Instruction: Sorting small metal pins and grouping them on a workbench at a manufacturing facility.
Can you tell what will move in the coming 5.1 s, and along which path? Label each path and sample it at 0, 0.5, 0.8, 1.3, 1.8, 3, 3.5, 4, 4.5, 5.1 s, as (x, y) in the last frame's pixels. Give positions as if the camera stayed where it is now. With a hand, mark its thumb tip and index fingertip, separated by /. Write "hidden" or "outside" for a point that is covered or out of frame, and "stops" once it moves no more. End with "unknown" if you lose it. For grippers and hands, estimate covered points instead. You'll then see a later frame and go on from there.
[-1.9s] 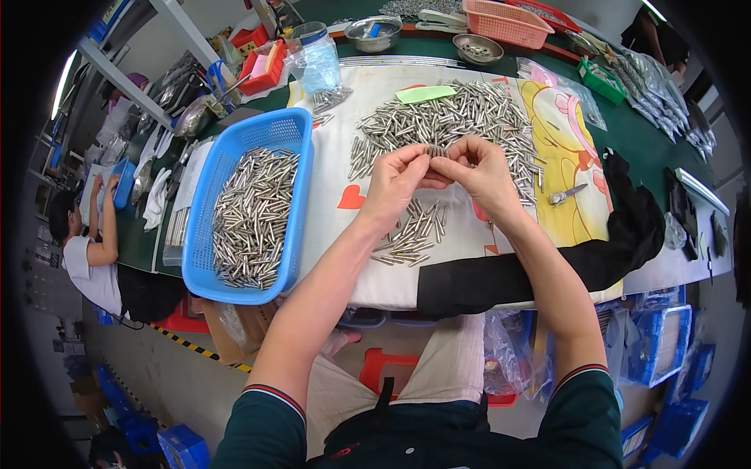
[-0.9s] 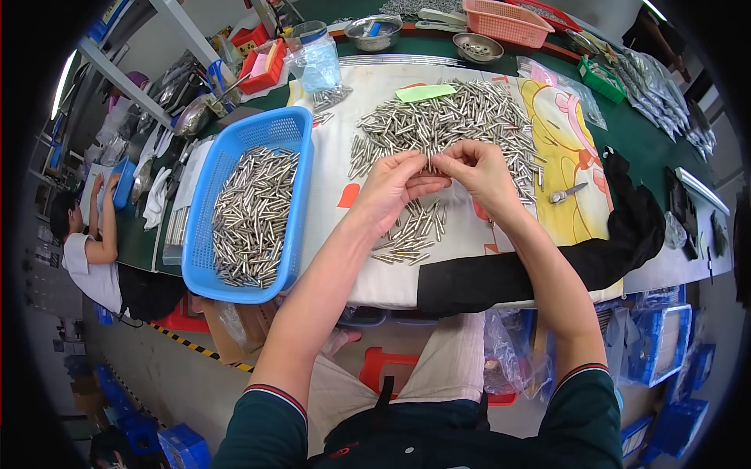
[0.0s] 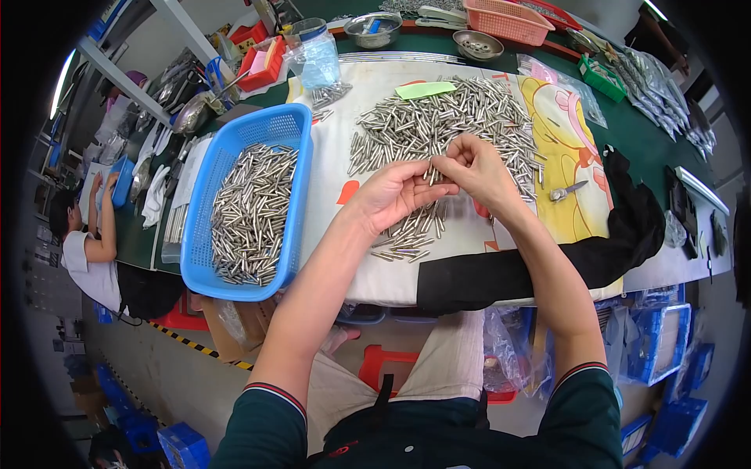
bunch of small metal pins: (432, 172) (433, 170) (430, 171) (313, 175) hidden hidden hidden hidden hidden hidden
left hand: (419, 159)/(436, 167) (419, 159)/(441, 164) (419, 157)/(441, 163) (318, 176)/(328, 185) (353, 209)/(356, 199) (353, 216)/(353, 208) (349, 212)/(349, 206) (372, 254)/(371, 251) (373, 233)/(368, 234) (367, 239)/(364, 239)
right hand: (435, 160)/(445, 168) (436, 156)/(434, 158) (434, 158)/(435, 162) (435, 154)/(437, 154) (423, 182)/(423, 181) (389, 215)/(389, 212) (405, 197)/(408, 191) (407, 192)/(411, 189) (458, 190)/(461, 187) (428, 206)/(438, 204)

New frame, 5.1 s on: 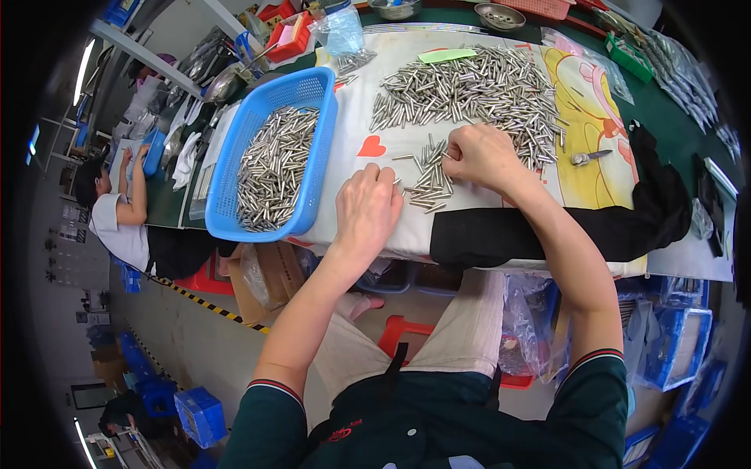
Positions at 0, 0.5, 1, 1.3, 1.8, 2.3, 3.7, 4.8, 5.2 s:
bunch of small metal pins: hidden hidden hidden hidden (438, 112) (442, 111) (440, 121) (443, 126) (444, 130)
left hand: (386, 191)/(383, 190) (398, 211)/(396, 213) (377, 197)/(379, 196) (372, 204)/(375, 199) (399, 148)/(401, 140) (435, 117)/(435, 106) (434, 117)/(445, 123) (428, 121)/(447, 130) (430, 126)/(450, 135)
right hand: (448, 163)/(458, 162) (470, 146)/(473, 144) (469, 152)/(471, 153) (466, 152)/(464, 154) (444, 121)/(443, 118) (446, 120)/(444, 109) (444, 130)/(454, 134) (450, 119)/(459, 135) (449, 121)/(466, 138)

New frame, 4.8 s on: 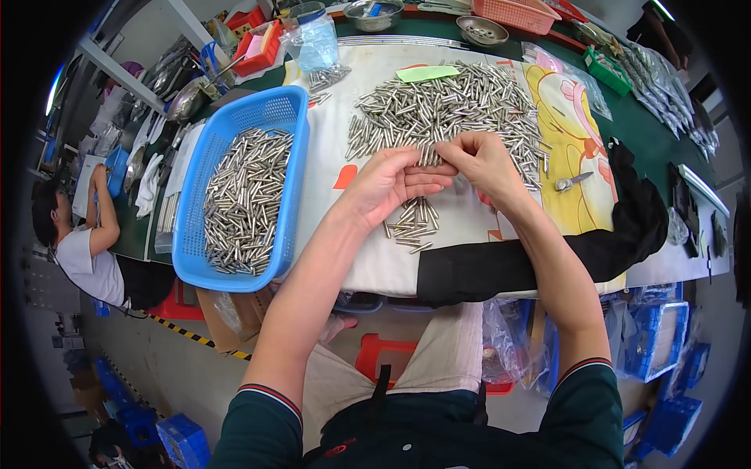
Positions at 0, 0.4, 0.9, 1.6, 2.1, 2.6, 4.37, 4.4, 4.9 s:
bunch of small metal pins: (428, 155) (429, 159) (384, 191) hidden hidden hidden hidden hidden hidden
left hand: (412, 150)/(432, 159) (415, 155)/(435, 164) (364, 182)/(390, 193) (330, 235)/(331, 222) (378, 239)/(378, 227) (353, 238)/(358, 223) (375, 231)/(375, 223) stops
right hand: (436, 147)/(444, 164) (435, 149)/(451, 167) (439, 134)/(458, 154) (403, 217)/(406, 207) (415, 213)/(418, 210) (422, 221)/(427, 216) (444, 202)/(443, 199) (442, 203)/(441, 200) (428, 211)/(428, 212)

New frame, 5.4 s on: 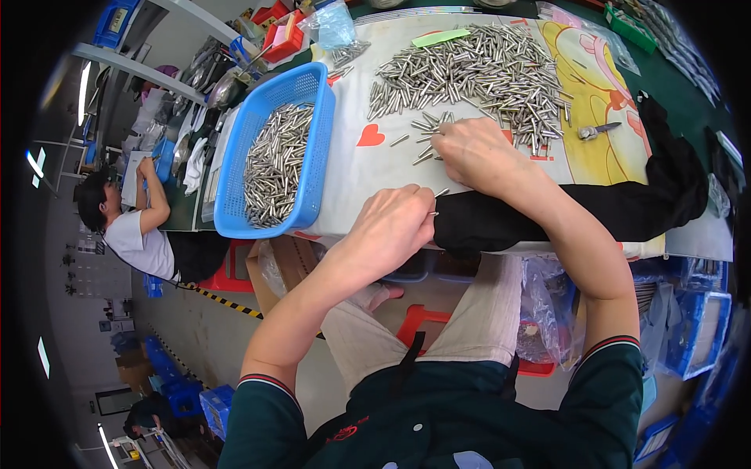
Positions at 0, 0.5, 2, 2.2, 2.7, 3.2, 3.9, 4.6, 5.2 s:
left hand: (415, 211)/(416, 206) (416, 188)/(410, 186) (408, 162)/(410, 158) (415, 118)/(414, 111) (431, 95)/(431, 84) (431, 97)/(432, 87) (428, 96)/(431, 87) (426, 94)/(435, 87) (425, 94)/(437, 91)
right hand: (445, 153)/(444, 154) (459, 184)/(458, 177) (442, 141)/(440, 141) (439, 95)/(439, 89) (443, 95)/(441, 86) (443, 97)/(440, 87) (442, 99)/(436, 86) (439, 101)/(447, 99) (435, 105)/(450, 103)

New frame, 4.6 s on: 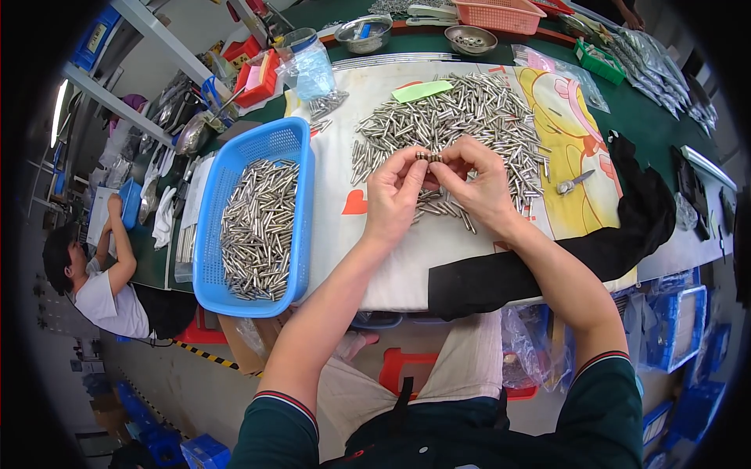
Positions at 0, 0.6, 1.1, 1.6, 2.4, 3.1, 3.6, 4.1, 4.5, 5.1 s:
bunch of small metal pins: (428, 157) (429, 160) (431, 160) (431, 178) (431, 187) (215, 238) hidden hidden hidden hidden
left hand: (420, 161)/(427, 153) (419, 161)/(430, 157) (418, 162)/(431, 157) (423, 168)/(435, 174) (415, 170)/(432, 176) (212, 229)/(206, 216) (400, 225)/(401, 217) (402, 244)/(403, 238) (383, 236)/(382, 228) (374, 233)/(378, 221)
right hand: (432, 168)/(440, 165) (427, 172)/(442, 169) (428, 173)/(441, 170) (434, 168)/(442, 178) (429, 172)/(449, 180) (458, 195)/(462, 193) (432, 208)/(440, 201) (432, 213)/(433, 207) (432, 208)/(433, 207) (418, 201)/(421, 198)

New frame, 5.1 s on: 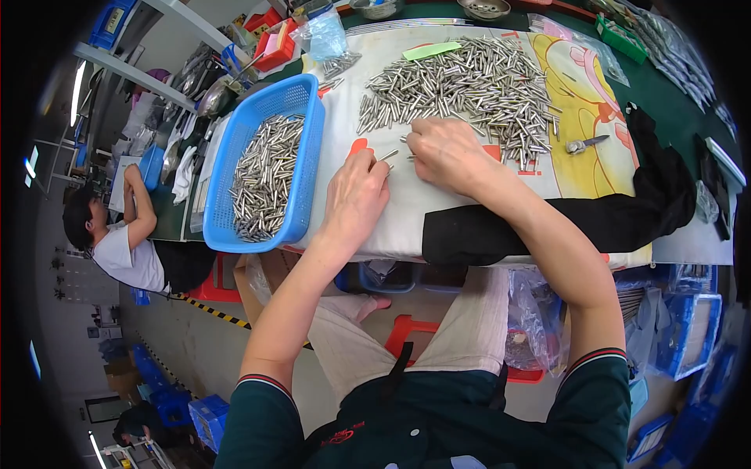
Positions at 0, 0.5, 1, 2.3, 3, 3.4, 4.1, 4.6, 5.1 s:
bunch of small metal pins: hidden hidden hidden hidden hidden (425, 114) (441, 97) stops
left hand: (376, 181)/(380, 169) (377, 172)/(379, 168) (375, 163)/(372, 160) (396, 166)/(403, 156) (400, 165)/(405, 159) (410, 121)/(413, 113) (432, 101)/(434, 89) (433, 104)/(435, 91) (428, 99)/(438, 92)
right hand: (421, 151)/(424, 147) (447, 159)/(449, 154) (442, 157)/(441, 156) (434, 159)/(435, 158) (441, 167)/(435, 165) (435, 122)/(434, 118) (443, 108)/(441, 93) (443, 108)/(441, 95) (442, 107)/(446, 103)

